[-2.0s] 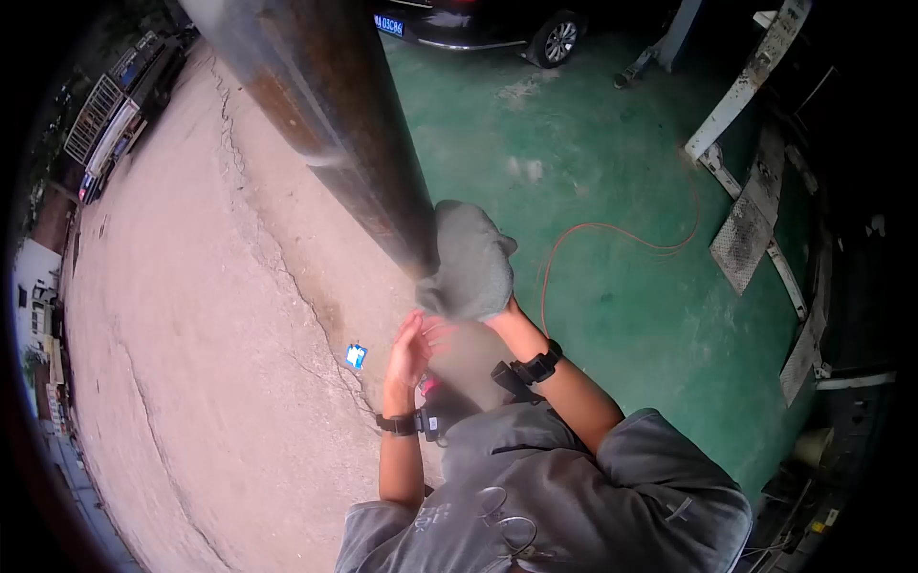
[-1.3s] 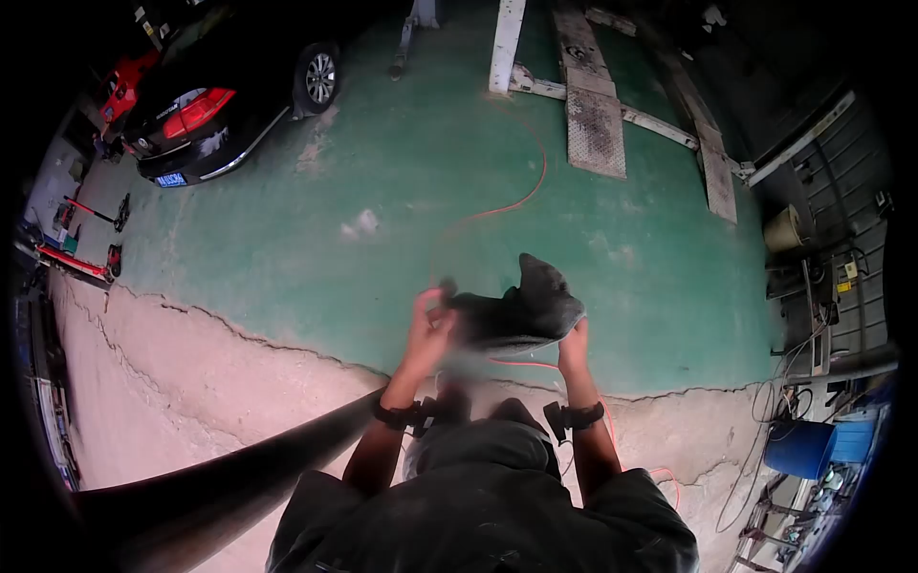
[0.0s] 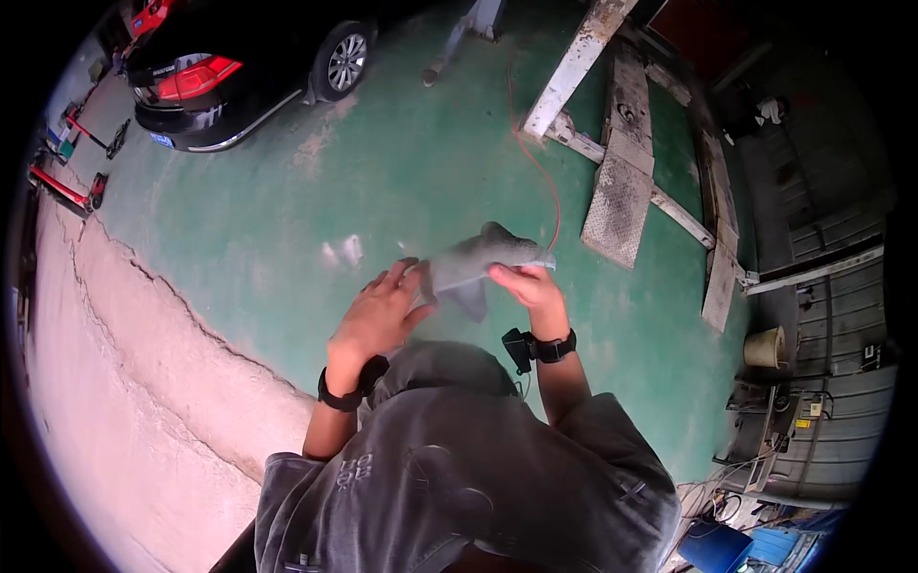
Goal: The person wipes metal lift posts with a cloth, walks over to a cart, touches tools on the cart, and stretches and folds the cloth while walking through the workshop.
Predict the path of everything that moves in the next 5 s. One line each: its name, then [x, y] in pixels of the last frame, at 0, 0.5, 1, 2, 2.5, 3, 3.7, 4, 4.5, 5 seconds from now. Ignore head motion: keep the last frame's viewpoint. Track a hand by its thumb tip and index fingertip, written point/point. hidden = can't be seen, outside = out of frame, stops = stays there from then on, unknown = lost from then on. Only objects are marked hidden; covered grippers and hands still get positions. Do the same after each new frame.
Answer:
gray cloth: [476, 266] [543, 197] [606, 161] [613, 62] [646, 69] [647, 27] outside outside outside outside
left hand: [430, 313]/[423, 269] [496, 182]/[504, 176] [583, 125]/[584, 126] [593, 42]/[590, 43] [637, 43]/[636, 44] [631, 1]/outside outside outside outside outside
right hand: [497, 279]/[481, 258] [604, 208]/[567, 209] [646, 193]/[624, 200] [633, 81]/[626, 96] [675, 91]/[666, 96] [683, 60]/[674, 58] outside outside [621, 3]/outside [608, 1]/outside

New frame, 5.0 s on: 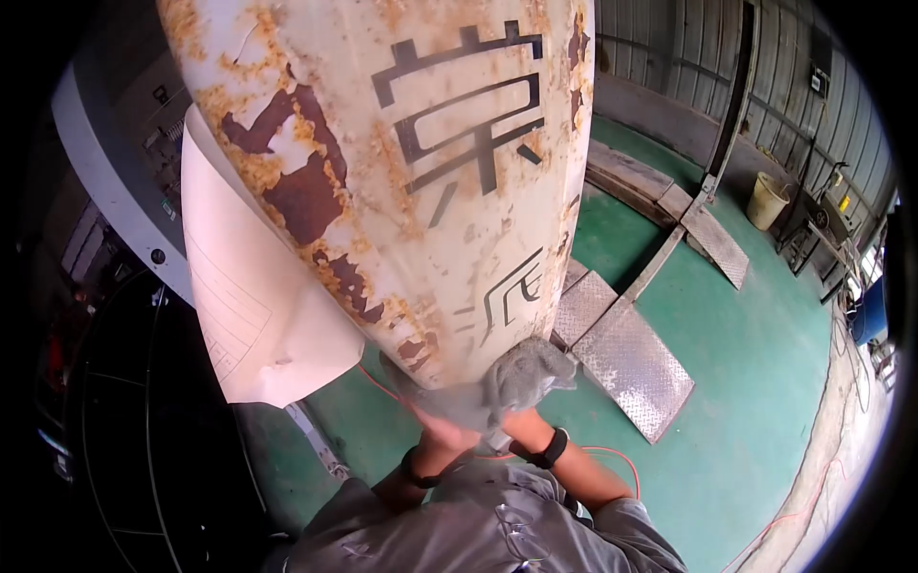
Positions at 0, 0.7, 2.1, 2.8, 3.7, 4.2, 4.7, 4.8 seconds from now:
gray cloth: [491, 390] [495, 408] [481, 372] [479, 383] [504, 363] [483, 383] [471, 385] [469, 375]
left hand: [496, 406]/[404, 385] [459, 423]/[438, 393] [435, 356]/[386, 332] [468, 391]/[417, 356] [441, 395]/[446, 350] [441, 391]/[413, 355] [439, 388]/[406, 348] [431, 378]/[395, 333]
right hand: [478, 398]/[474, 374] [479, 421]/[484, 403] [449, 401]/[455, 366] [465, 406]/[476, 366] [483, 379]/[480, 342] [498, 379]/[536, 330] [501, 384]/[534, 339] [502, 372]/[530, 325]

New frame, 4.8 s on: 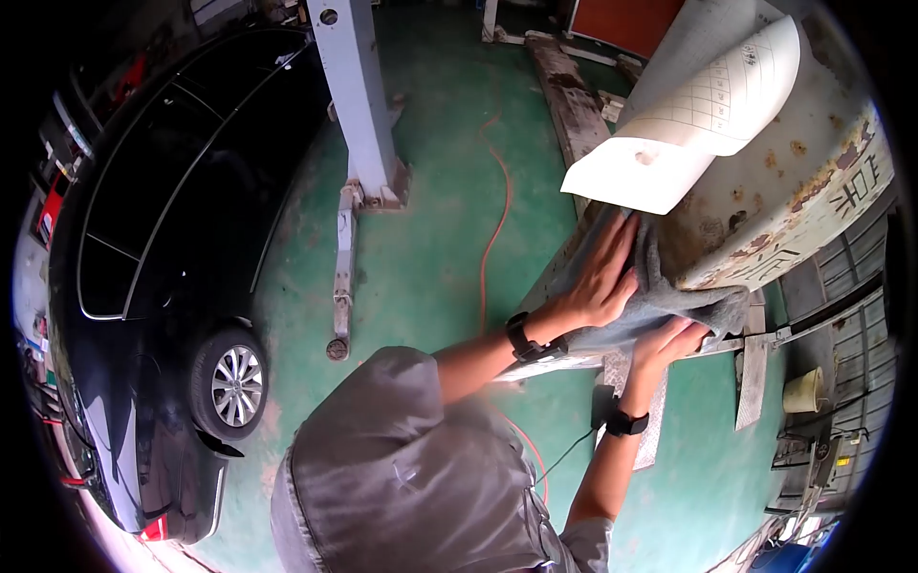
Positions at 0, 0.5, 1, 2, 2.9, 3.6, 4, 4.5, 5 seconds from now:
gray cloth: [653, 298] [642, 306] [632, 313] [577, 345] [624, 326] [628, 316] [570, 340] [556, 370] [514, 440]
left hand: [629, 277]/[622, 220] [615, 278]/[607, 226] [601, 255]/[596, 206] [548, 317]/[549, 284] [595, 324]/[600, 287] [583, 259]/[580, 222] [549, 316]/[545, 294] [535, 375]/[528, 375] [509, 443]/[506, 438]
right hand: [682, 315]/[706, 299] [646, 321]/[665, 295] [669, 336]/[682, 322] [567, 353]/[586, 340] [602, 326]/[622, 309] [622, 329]/[647, 315] [574, 349]/[592, 341] [556, 372]/[569, 370] [530, 414]/[534, 401]

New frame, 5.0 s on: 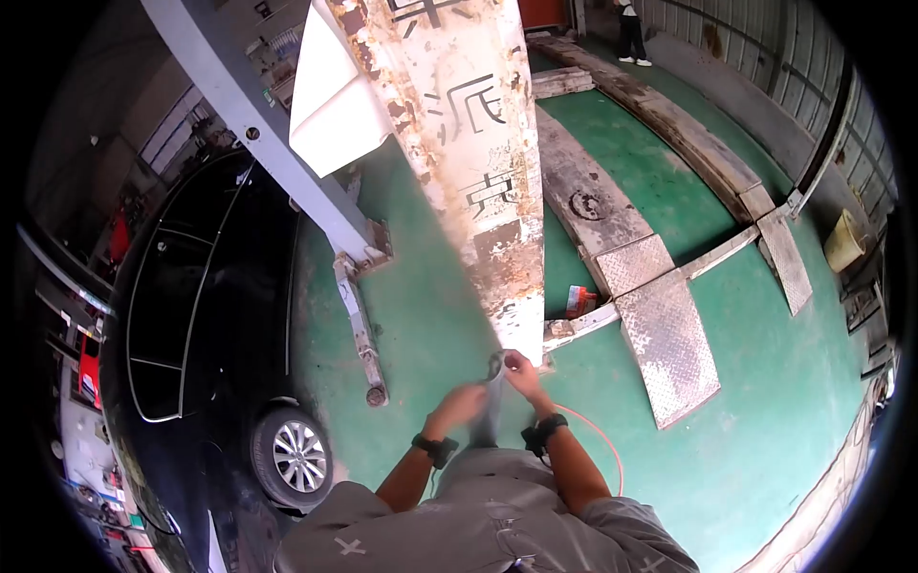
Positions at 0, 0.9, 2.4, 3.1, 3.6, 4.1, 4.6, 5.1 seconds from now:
gray cloth: [492, 394] [270, 485] [279, 247] [293, 203] [308, 162] [327, 149] [314, 139] [296, 136]
left hand: [485, 397]/[483, 395] [292, 501]/[288, 496] [146, 294]/[145, 283] [185, 239]/[188, 232] [204, 164]/[201, 158] [219, 140]/[213, 131] [278, 149]/[279, 143] [296, 155]/[294, 153]
right hand: [498, 365]/[499, 354] [275, 459]/[268, 461] [287, 232]/[279, 235] [303, 188]/[299, 188] [307, 162]/[313, 158] [326, 147]/[332, 144] [308, 152]/[312, 140] [289, 143]/[297, 127]

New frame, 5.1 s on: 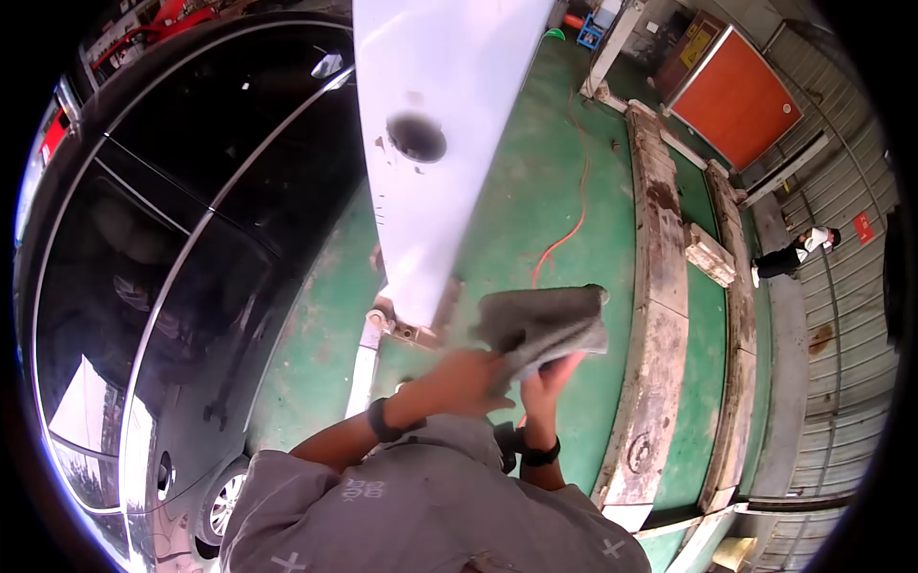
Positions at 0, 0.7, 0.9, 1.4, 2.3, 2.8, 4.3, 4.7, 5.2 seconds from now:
gray cloth: [542, 328] [485, 190] [469, 185] [487, 176] [490, 197] [491, 190] [426, 130] [401, 140] [405, 205]
left hand: [506, 398]/[503, 367] [374, 251]/[372, 262] [368, 226]/[367, 229] [420, 199]/[424, 197] [464, 217]/[464, 226] [369, 157]/[358, 151] [397, 111]/[366, 85] [399, 133]/[389, 114] [393, 169]/[388, 153]
right hand: [517, 357]/[568, 318] [476, 196]/[503, 167] [445, 192]/[471, 152] [464, 184]/[485, 145] [488, 181]/[499, 165] [497, 166]/[518, 130] [485, 177]/[543, 149] [450, 172]/[506, 137] [456, 211]/[490, 195]

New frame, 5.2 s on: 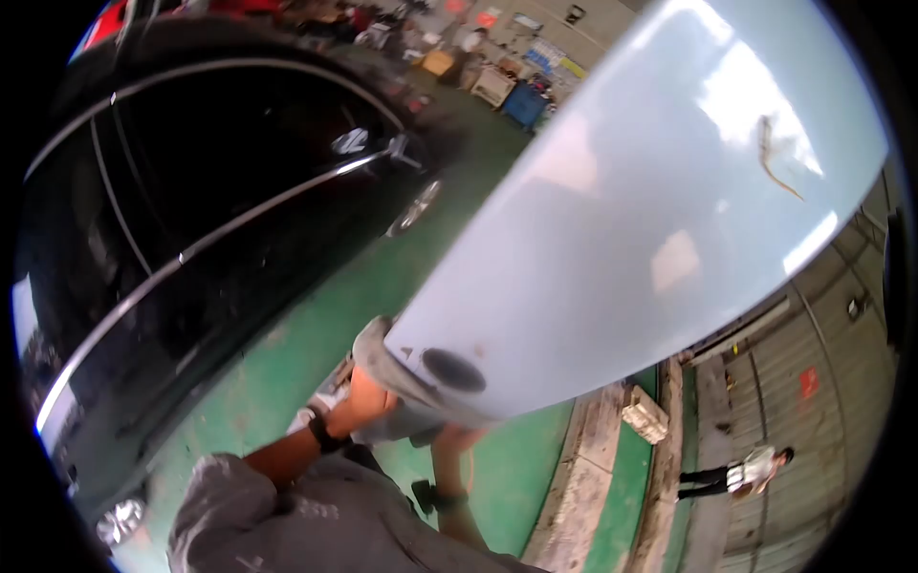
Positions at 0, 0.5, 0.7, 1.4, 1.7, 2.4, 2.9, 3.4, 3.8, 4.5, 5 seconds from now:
gray cloth: [404, 395] [421, 391] [412, 378] [410, 395] [398, 397] [443, 372] [442, 373] [410, 390] [522, 325] [580, 307] [624, 292]
left hand: [406, 361]/[405, 337] [428, 356]/[407, 313] [441, 359]/[423, 307] [423, 390]/[415, 343] [418, 395]/[410, 348] [448, 365]/[436, 310] [444, 381]/[422, 308] [407, 386]/[414, 349] [502, 276]/[530, 211] unknown
right hand: [453, 413]/[487, 400] [451, 413]/[497, 399] [448, 397]/[506, 381] [456, 405]/[506, 393] [439, 408]/[482, 402] [538, 392]/[574, 386] [543, 397]/[570, 387] [478, 409]/[534, 397] [579, 405]/[652, 366] unknown

